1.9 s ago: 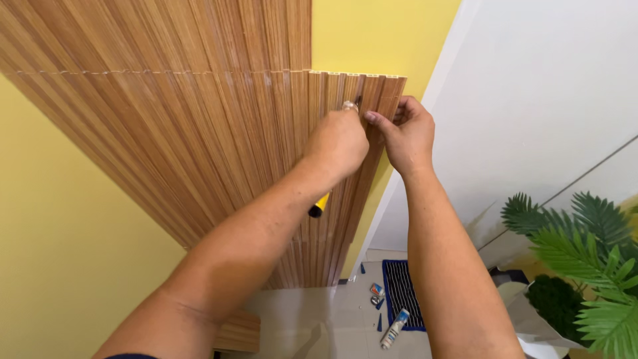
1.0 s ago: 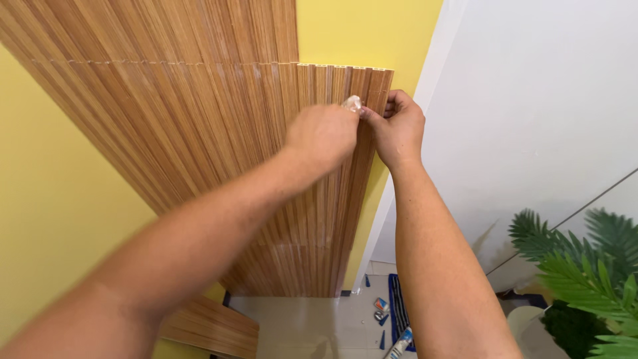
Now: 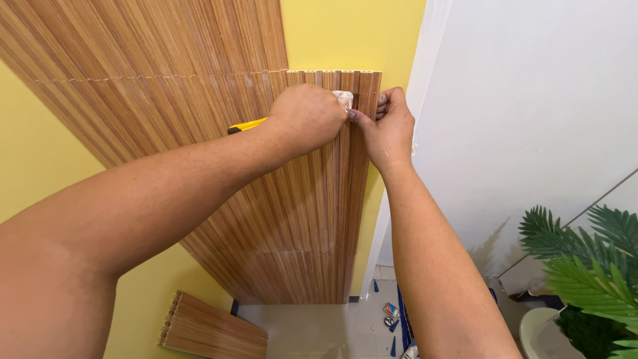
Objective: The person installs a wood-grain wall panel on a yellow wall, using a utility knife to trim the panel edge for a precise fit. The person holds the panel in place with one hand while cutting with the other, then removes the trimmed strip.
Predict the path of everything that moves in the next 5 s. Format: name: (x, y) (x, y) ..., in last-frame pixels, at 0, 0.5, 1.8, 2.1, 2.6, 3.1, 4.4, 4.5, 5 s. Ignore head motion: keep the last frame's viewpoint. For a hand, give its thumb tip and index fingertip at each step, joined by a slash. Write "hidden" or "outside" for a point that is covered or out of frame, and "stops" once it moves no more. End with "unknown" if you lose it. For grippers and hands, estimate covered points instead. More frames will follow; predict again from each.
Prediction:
yellow utility knife: (279, 117) (311, 110) (297, 109) (278, 110) (273, 108) (274, 107) (304, 104) (282, 101) (306, 101)
left hand: (328, 118)/(320, 122) (345, 119)/(337, 122) (330, 112)/(317, 118) (330, 108)/(316, 110) (325, 112)/(316, 113) (326, 110)/(318, 110) (342, 109)/(337, 106) (332, 110)/(318, 113) (341, 113)/(331, 113)

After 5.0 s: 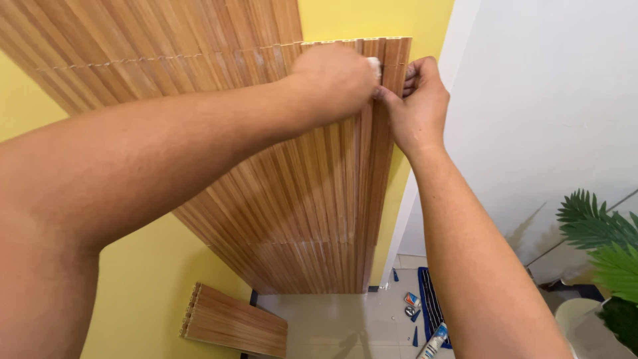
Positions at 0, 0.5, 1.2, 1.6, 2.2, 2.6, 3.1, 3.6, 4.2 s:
yellow utility knife: (319, 78) (325, 80) (309, 81) (311, 78) (288, 83) (314, 81) (283, 82) (291, 82) (289, 92)
left hand: (359, 90)/(348, 90) (357, 91)/(353, 81) (345, 88)/(334, 88) (351, 89)/(341, 83) (336, 90)/(323, 94) (344, 93)/(339, 87) (338, 89)/(329, 92) (338, 88)/(329, 91) (355, 88)/(353, 82)

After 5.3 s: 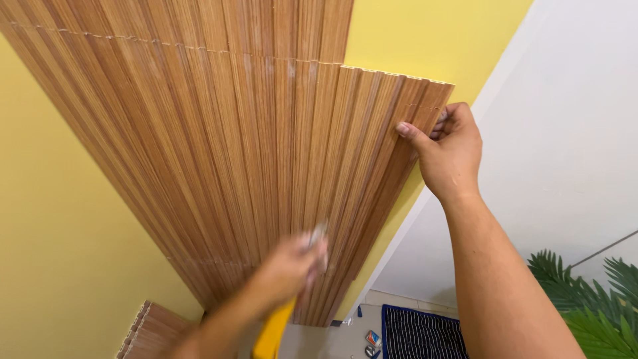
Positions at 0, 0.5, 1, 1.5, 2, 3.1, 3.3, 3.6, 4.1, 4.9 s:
yellow utility knife: (283, 307) (282, 312) (305, 134) (304, 115) (300, 115) (316, 122) (302, 119) (321, 121) (319, 116) (305, 116)
left hand: (321, 244)/(324, 258) (297, 249)/(301, 267) (363, 122)/(363, 122) (368, 125)/(369, 115) (365, 125)/(363, 115) (366, 130)/(358, 125) (359, 128)/(350, 127) (376, 127)/(369, 119) (377, 123)/(371, 114) (372, 127)/(368, 119)

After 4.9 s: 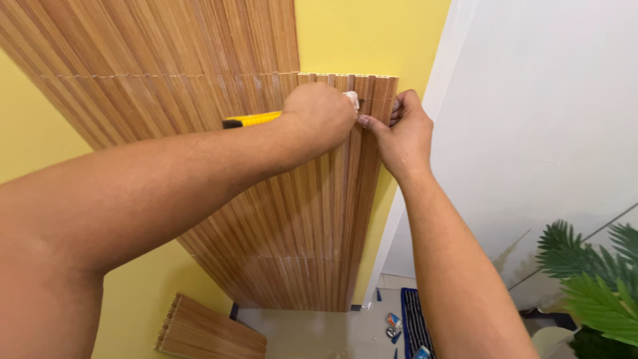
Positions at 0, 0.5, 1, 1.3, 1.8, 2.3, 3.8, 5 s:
yellow utility knife: (281, 116) (264, 124) (272, 128) (281, 121) (285, 122) (289, 123) (289, 145) (314, 152)
left hand: (340, 118)/(338, 112) (328, 120)/(324, 113) (322, 126)/(317, 133) (338, 118)/(334, 121) (335, 124)/(329, 124) (343, 118)/(343, 113) (341, 133)/(338, 130) (342, 119)/(326, 113)
right hand: (363, 118)/(388, 112) (365, 117)/(390, 111) (373, 118)/(397, 111) (373, 120)/(397, 113) (372, 120)/(396, 114) (370, 121)/(395, 115) (367, 125)/(391, 120) (370, 131)/(386, 117)

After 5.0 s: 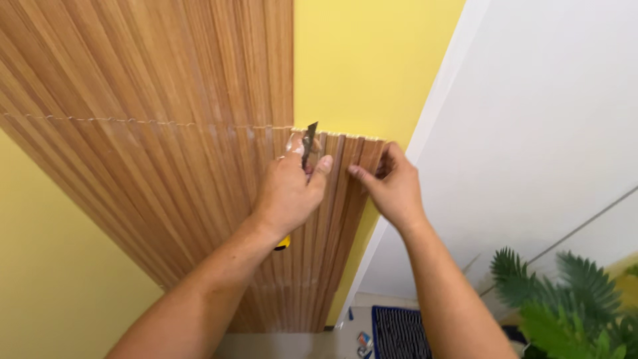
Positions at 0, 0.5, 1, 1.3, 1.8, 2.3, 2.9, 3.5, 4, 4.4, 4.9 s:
yellow utility knife: (297, 189) (310, 179) (311, 174) (318, 172) (320, 169) (291, 166) (276, 165) (270, 166) (273, 161) stops
left hand: (327, 159)/(311, 151) (338, 149)/(326, 135) (329, 173)/(316, 153) (334, 174)/(319, 153) (332, 160)/(318, 138) (310, 155)/(299, 123) (305, 154)/(291, 119) (300, 151)/(286, 113) (303, 151)/(283, 110) (303, 152)/(284, 109) (295, 146)/(282, 118)
right hand: (353, 167)/(368, 154) (355, 178)/(358, 168) (365, 194)/(368, 186) (368, 187)/(374, 183) (354, 175)/(355, 169) (336, 158)/(341, 151) (331, 159)/(335, 147) (341, 161)/(337, 152) (344, 154)/(339, 143) (345, 154)/(339, 147) (336, 155)/(341, 150)

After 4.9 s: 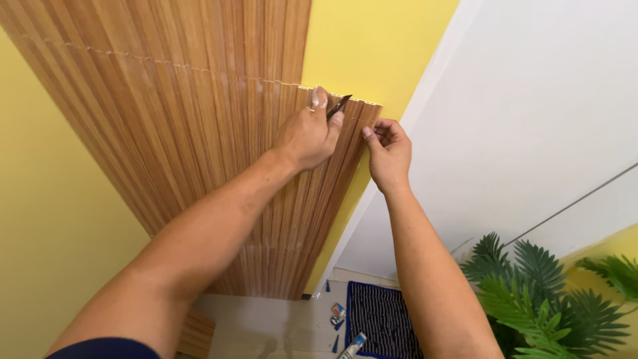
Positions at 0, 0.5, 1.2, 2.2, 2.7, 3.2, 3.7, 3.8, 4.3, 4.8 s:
yellow utility knife: (317, 129) (286, 130) (285, 125) (289, 114) (287, 113) (285, 114) (287, 120) (284, 117) (285, 121) (294, 129)
left hand: (338, 115)/(324, 91) (337, 129)/(342, 123) (334, 132)/(331, 124) (335, 130)/(328, 126) (334, 129)/(327, 124) (333, 128)/(331, 120) (336, 135)/(329, 130) (332, 130)/(329, 122) (335, 133)/(329, 128) (339, 137)/(335, 132)
right hand: (365, 128)/(370, 124) (352, 130)/(353, 131) (352, 127)/(350, 127) (352, 129)/(351, 130) (352, 129)/(350, 132) (349, 130)/(353, 139) (351, 131)/(351, 129) (348, 131)/(353, 138) (349, 133)/(351, 137) (356, 132)/(353, 126)

